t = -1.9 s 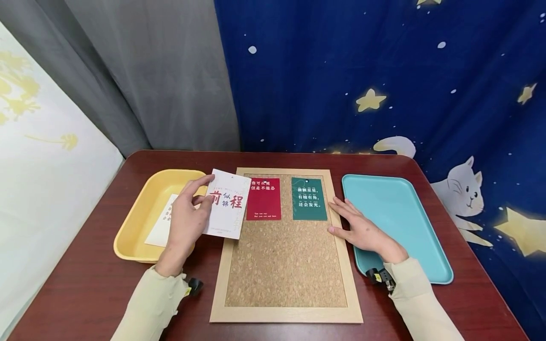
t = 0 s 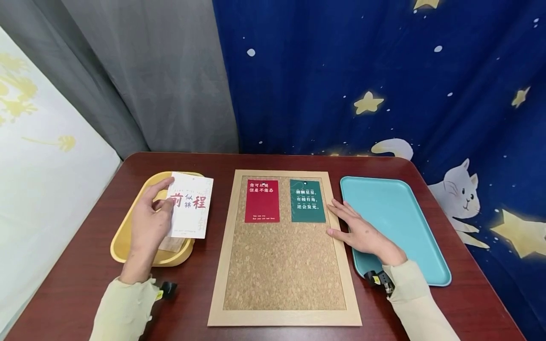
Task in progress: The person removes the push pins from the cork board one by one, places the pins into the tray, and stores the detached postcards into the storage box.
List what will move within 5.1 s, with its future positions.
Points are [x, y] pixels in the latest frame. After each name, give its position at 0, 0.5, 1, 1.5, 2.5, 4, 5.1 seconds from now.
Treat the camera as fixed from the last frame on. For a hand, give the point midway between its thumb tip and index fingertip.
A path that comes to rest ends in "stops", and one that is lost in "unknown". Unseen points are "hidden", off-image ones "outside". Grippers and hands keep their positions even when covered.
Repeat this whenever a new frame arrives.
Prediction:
white postcard with large red characters: [188, 205] [178, 206] [171, 209] [168, 214] [175, 219] [176, 223] [176, 223]
left hand: [164, 188] [153, 190] [144, 191] [143, 196] [152, 208] [157, 207] [200, 193]

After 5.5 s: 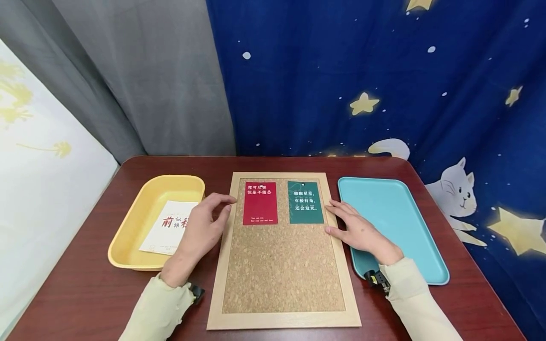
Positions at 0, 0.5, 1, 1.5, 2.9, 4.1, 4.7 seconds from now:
left hand: [228, 204] [257, 216] [263, 221] [271, 221] [291, 217] [298, 215] [298, 216]
right hand: [322, 218] [321, 216] [321, 213] [320, 205] [308, 194] stops

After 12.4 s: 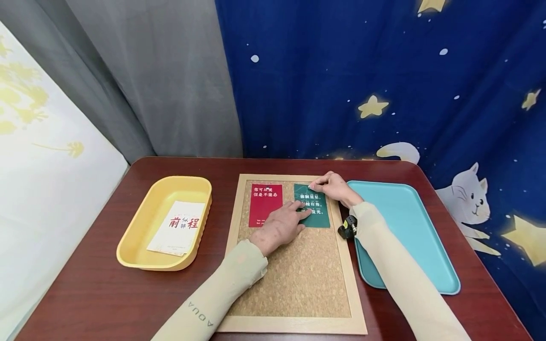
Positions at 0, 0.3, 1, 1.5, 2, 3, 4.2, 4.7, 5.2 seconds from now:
small silver push pin: [310, 187] [310, 185] [312, 184] [314, 182] [317, 181] [333, 182] [355, 191] [363, 195] [360, 198]
right hand: [306, 186] [306, 185] [308, 184] [310, 182] [314, 180] [330, 182] [352, 190] [360, 194] [359, 198]

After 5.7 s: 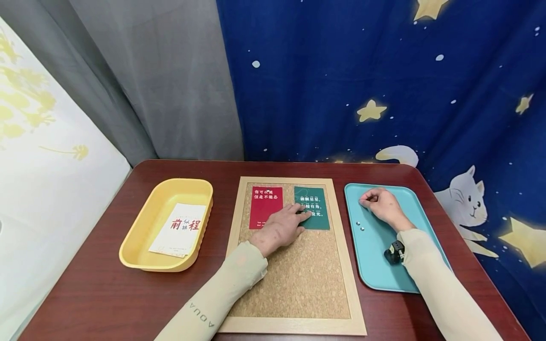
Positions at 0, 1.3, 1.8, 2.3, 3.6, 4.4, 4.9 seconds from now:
left hand: [303, 222] [304, 221] [304, 221] [304, 222] [305, 222] [306, 214] [301, 203]
right hand: [358, 202] [356, 195] [343, 192] [332, 195] unknown

